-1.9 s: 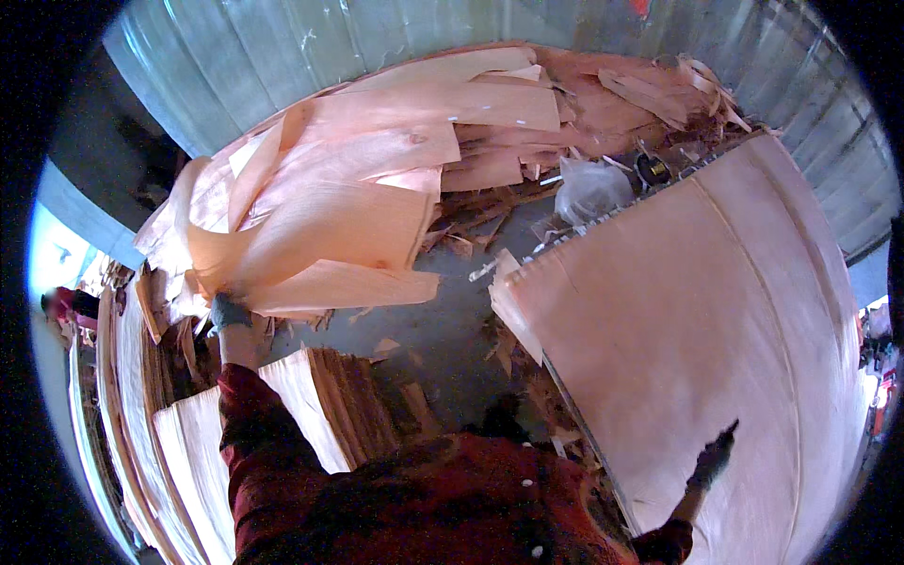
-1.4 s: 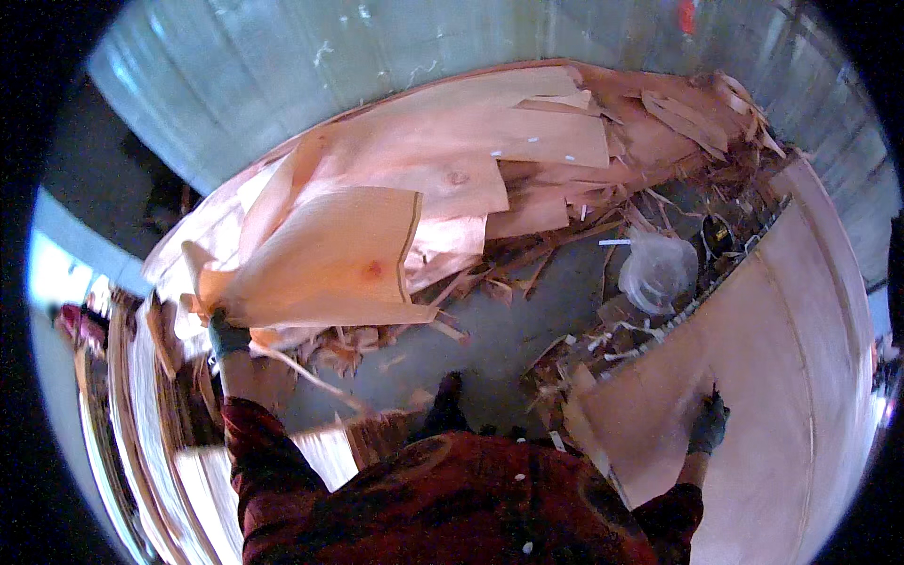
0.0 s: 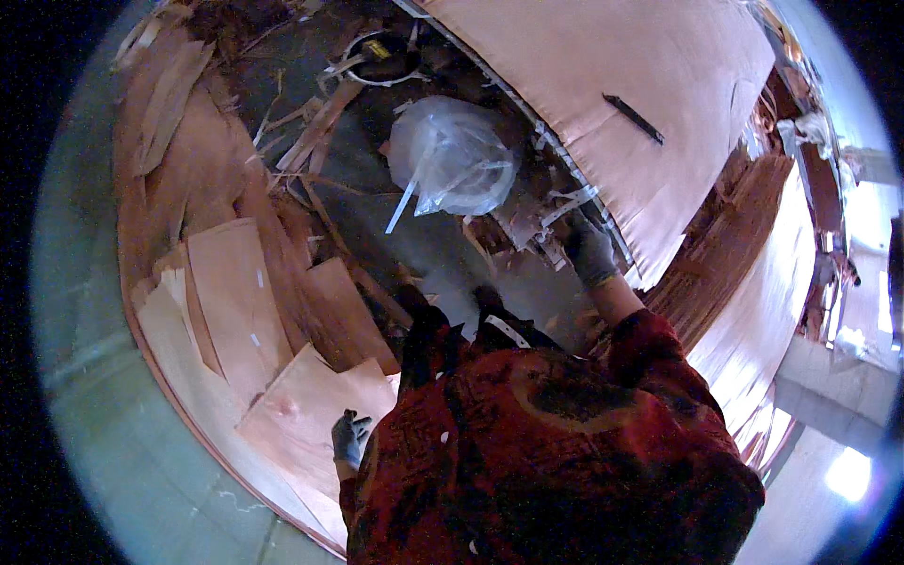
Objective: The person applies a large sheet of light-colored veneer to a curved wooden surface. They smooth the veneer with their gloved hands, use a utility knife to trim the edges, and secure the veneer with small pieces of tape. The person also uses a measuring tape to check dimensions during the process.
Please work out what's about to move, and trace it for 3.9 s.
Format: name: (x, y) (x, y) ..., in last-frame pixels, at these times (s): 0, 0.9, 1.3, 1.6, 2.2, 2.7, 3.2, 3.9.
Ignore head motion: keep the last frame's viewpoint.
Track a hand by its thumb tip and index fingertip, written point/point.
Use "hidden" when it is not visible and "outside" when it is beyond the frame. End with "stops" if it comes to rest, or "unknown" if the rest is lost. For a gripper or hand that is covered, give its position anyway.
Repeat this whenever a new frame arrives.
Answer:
white tape strip: (568, 206) (575, 221) (698, 252) (762, 284) (767, 314) (776, 241) (757, 184) (734, 144)
left hand: (345, 411)/(355, 409) (362, 402)/(362, 395) (398, 327)/(393, 310) (630, 260)/(631, 207) (647, 222)/(661, 177) (606, 225)/(612, 186) (659, 211)/(647, 175) (713, 157)/(713, 138)
right hand: (578, 215)/(574, 210) (581, 227)/(571, 227) (699, 262)/(691, 260) (764, 292)/(755, 287) (775, 318)/(766, 307) (778, 241)/(774, 240) (760, 186)/(756, 182) (739, 146)/(732, 147)

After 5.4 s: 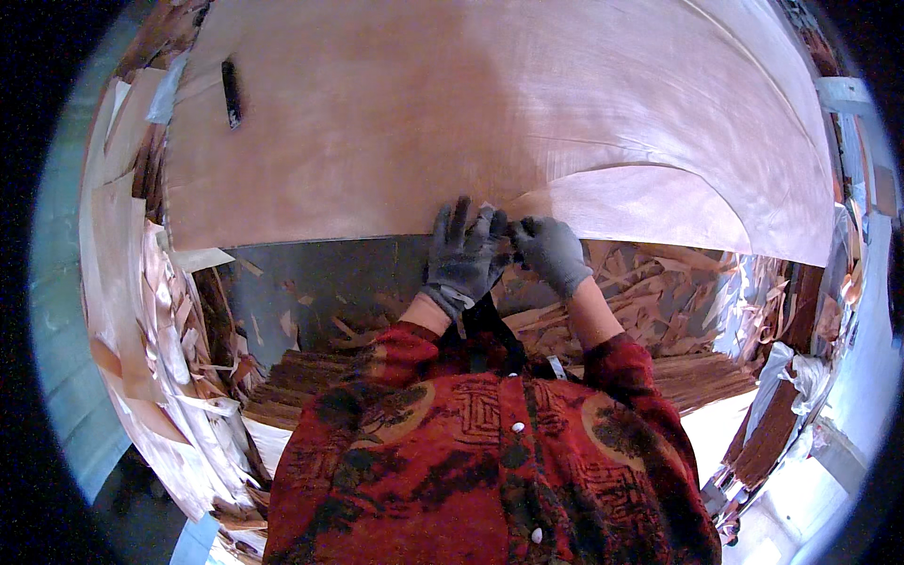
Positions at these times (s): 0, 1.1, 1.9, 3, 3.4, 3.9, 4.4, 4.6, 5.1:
white tape strip: hidden (576, 177) (605, 254) (748, 278) (725, 304) (720, 286) (721, 280) stops
curved veneer patch: (629, 206) (629, 206) (629, 206) (629, 206) (629, 206) (626, 188) (619, 187) (616, 190) (613, 198)
left hand: (503, 255)/(502, 215) (553, 206)/(579, 169) (551, 203)/(576, 179) (753, 286)/(743, 290) (728, 281)/(737, 272) (694, 240)/(709, 240) (693, 245)/(720, 227) (696, 243)/(722, 226) (709, 225)/(734, 203)
right hand: (514, 228)/(521, 235) (576, 166)/(573, 195) (635, 245)/(624, 237) (749, 290)/(755, 265) (731, 303)/(727, 299) (724, 282)/(721, 275) stops

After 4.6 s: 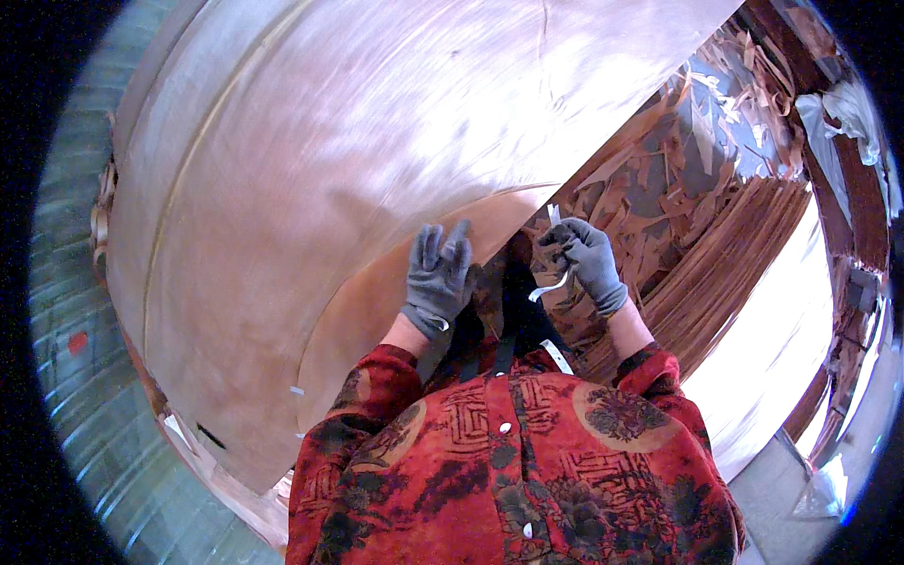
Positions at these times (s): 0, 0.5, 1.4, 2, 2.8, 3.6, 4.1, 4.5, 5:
white tape strip: (558, 254) (559, 248) (562, 241) (557, 232) (560, 224) (546, 247) (511, 282) (472, 273) (472, 277)
curved veneer patch: (384, 288) (387, 297) (391, 291) (394, 287) (398, 286) (405, 275) (398, 300) stops
left hand: (473, 267)/(464, 230) (458, 241)/(442, 194) (474, 232)/(452, 182) (464, 212)/(450, 166) (494, 231)/(465, 188) (512, 232)/(530, 196) (520, 227)/(534, 191) (445, 305)/(443, 275) (428, 268)/(421, 234)
right hand: (562, 238)/(550, 233) (567, 243)/(556, 231) (564, 229)/(557, 223) (561, 211)/(550, 213) (561, 208)/(553, 203) (530, 189)/(544, 206) (526, 267)/(521, 270) (480, 271)/(480, 279) (426, 223)/(447, 240)

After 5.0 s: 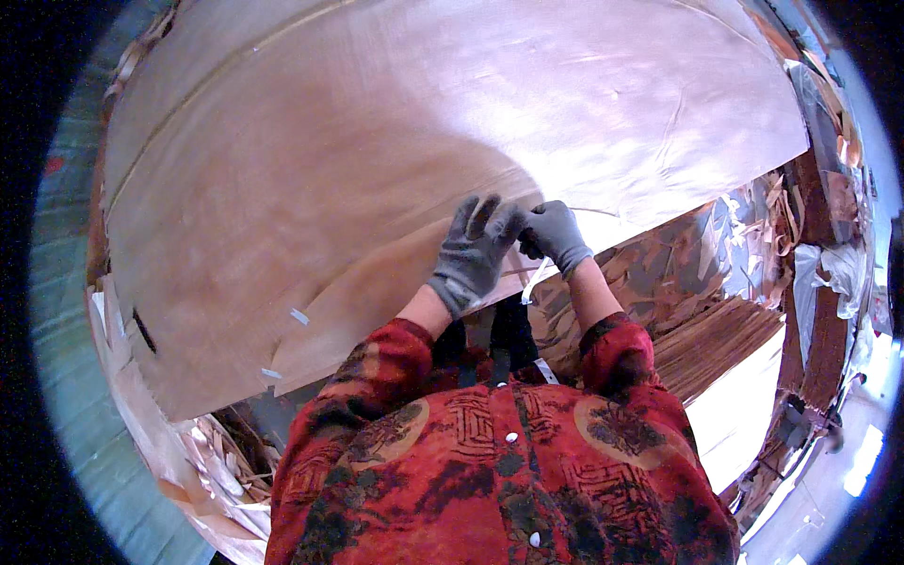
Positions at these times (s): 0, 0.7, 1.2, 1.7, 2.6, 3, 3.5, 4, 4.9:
white tape strip: (535, 275) (540, 288) (413, 251) (455, 275) (438, 284) (422, 237) (370, 293) (324, 333) hidden
left hand: (500, 250)/(520, 215) (498, 254)/(511, 218) (416, 291)/(396, 260) (418, 271)/(413, 243) (415, 268)/(412, 239) (352, 287)/(320, 265) (294, 314)/(256, 303) (279, 370)/(240, 373) (333, 340)/(315, 318)
right hand: (519, 209)/(524, 233) (539, 295)/(527, 302) (414, 252)/(421, 269) (410, 240)/(420, 238) (444, 296)/(443, 293) (430, 248)/(428, 258) (378, 303)/(385, 310) (317, 335)/(328, 332) (326, 323)/(340, 314)

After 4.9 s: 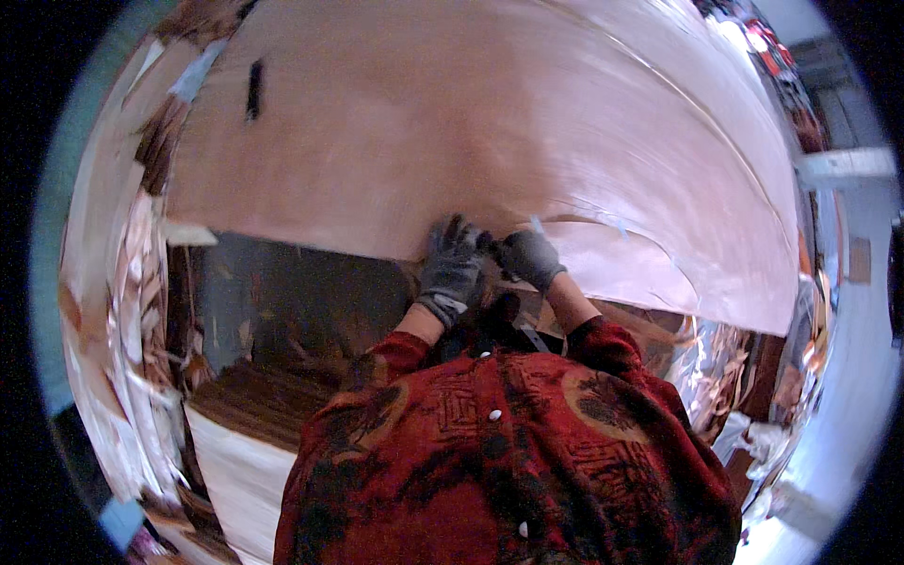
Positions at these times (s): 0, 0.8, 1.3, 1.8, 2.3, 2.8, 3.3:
white tape strip: hidden hidden hidden (193, 244) (197, 170) (206, 176) hidden
left hand: (478, 263)/(482, 234) (404, 277)/(407, 267) (278, 290)/(291, 282) (184, 251)/(192, 239) (154, 252)/(153, 236) (194, 190)/(195, 155) (206, 201)/(218, 180)
right hand: (492, 245)/(500, 246) (415, 291)/(403, 272) (297, 290)/(291, 278) (200, 254)/(208, 255) (197, 170)/(201, 185) (207, 165)/(210, 184) (208, 184)/(215, 196)

